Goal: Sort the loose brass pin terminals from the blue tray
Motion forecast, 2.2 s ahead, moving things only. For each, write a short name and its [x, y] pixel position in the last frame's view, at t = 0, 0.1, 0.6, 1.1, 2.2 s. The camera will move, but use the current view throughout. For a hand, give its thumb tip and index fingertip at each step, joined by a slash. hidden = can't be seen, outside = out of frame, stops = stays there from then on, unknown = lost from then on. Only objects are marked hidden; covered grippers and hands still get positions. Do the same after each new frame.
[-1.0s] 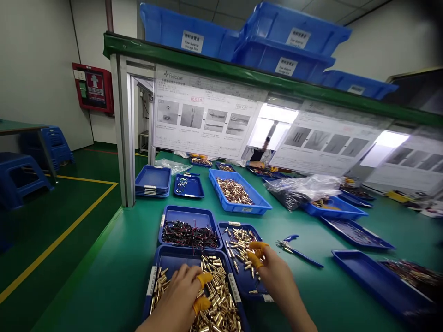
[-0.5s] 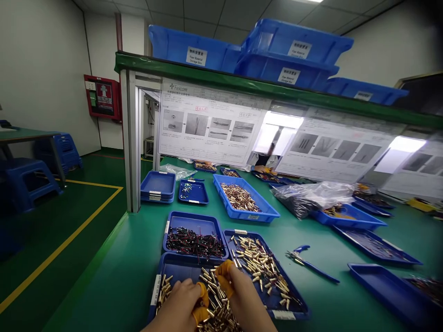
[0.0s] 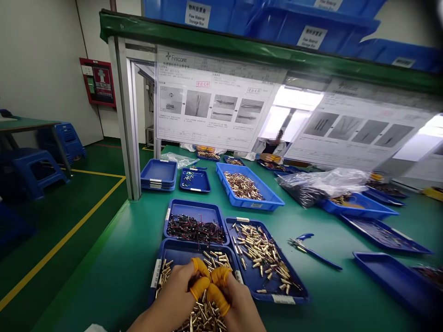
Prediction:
brass pin terminal: hidden hidden [207, 275] [208, 271] [209, 288]
left hand: [200, 282]/[205, 286] [202, 281]/[205, 283] [208, 264]/[205, 270] [208, 262]/[206, 265] [211, 284]/[215, 290]
right hand: [207, 285]/[210, 291] [210, 280]/[212, 291] [209, 291]/[218, 294] [211, 281]/[205, 280] [216, 282]/[213, 288]

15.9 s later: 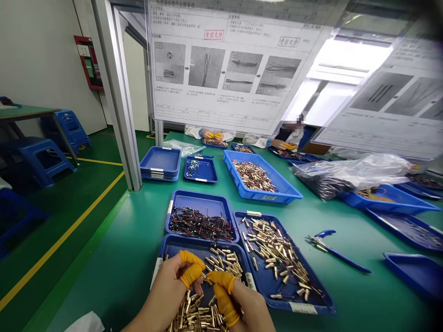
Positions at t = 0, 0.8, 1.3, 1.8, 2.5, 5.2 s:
left hand: [201, 264]/[202, 270] [206, 280]/[209, 277] [207, 289]/[205, 293] [202, 296]/[213, 285] [197, 282]/[208, 286] [197, 287]/[205, 302]
right hand: [215, 287]/[206, 285] [217, 287]/[216, 286] unknown

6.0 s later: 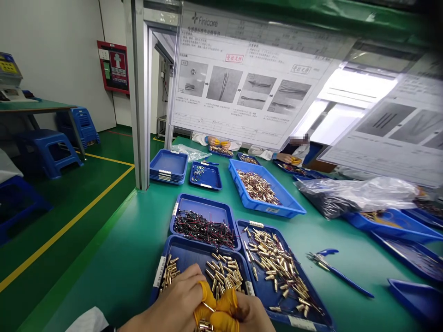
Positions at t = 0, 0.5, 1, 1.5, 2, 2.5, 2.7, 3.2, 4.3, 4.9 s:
brass pin terminal: hidden hidden hidden hidden hidden hidden hidden [212, 287] [213, 303] [210, 292]
left hand: [200, 295]/[204, 322] [199, 301]/[213, 319] [184, 308]/[201, 304] [202, 301]/[211, 305] [208, 290]/[210, 294] [212, 295]/[209, 298] [213, 290]/[210, 290] [208, 292]/[208, 283] [200, 301]/[216, 310] [201, 291]/[213, 293]

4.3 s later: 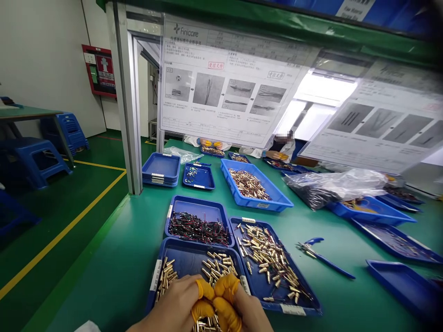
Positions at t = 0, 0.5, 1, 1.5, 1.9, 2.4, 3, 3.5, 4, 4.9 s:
brass pin terminal: [210, 301] [206, 290] [227, 281] [247, 273] hidden hidden hidden hidden hidden hidden
brass pin terminal: hidden hidden hidden hidden hidden [207, 285] [202, 276] [197, 269] [206, 282] [208, 295]
short red and black wire: hidden hidden hidden hidden hidden [216, 281] [214, 276] [212, 272] [213, 286] hidden
left hand: [197, 301]/[212, 308] [198, 291]/[209, 291] [209, 310]/[210, 320] [205, 306]/[214, 297] [190, 318]/[201, 307] [203, 285]/[207, 286] [215, 298]/[206, 294] [201, 272]/[200, 262] [204, 278]/[205, 274] [200, 293]/[207, 293]

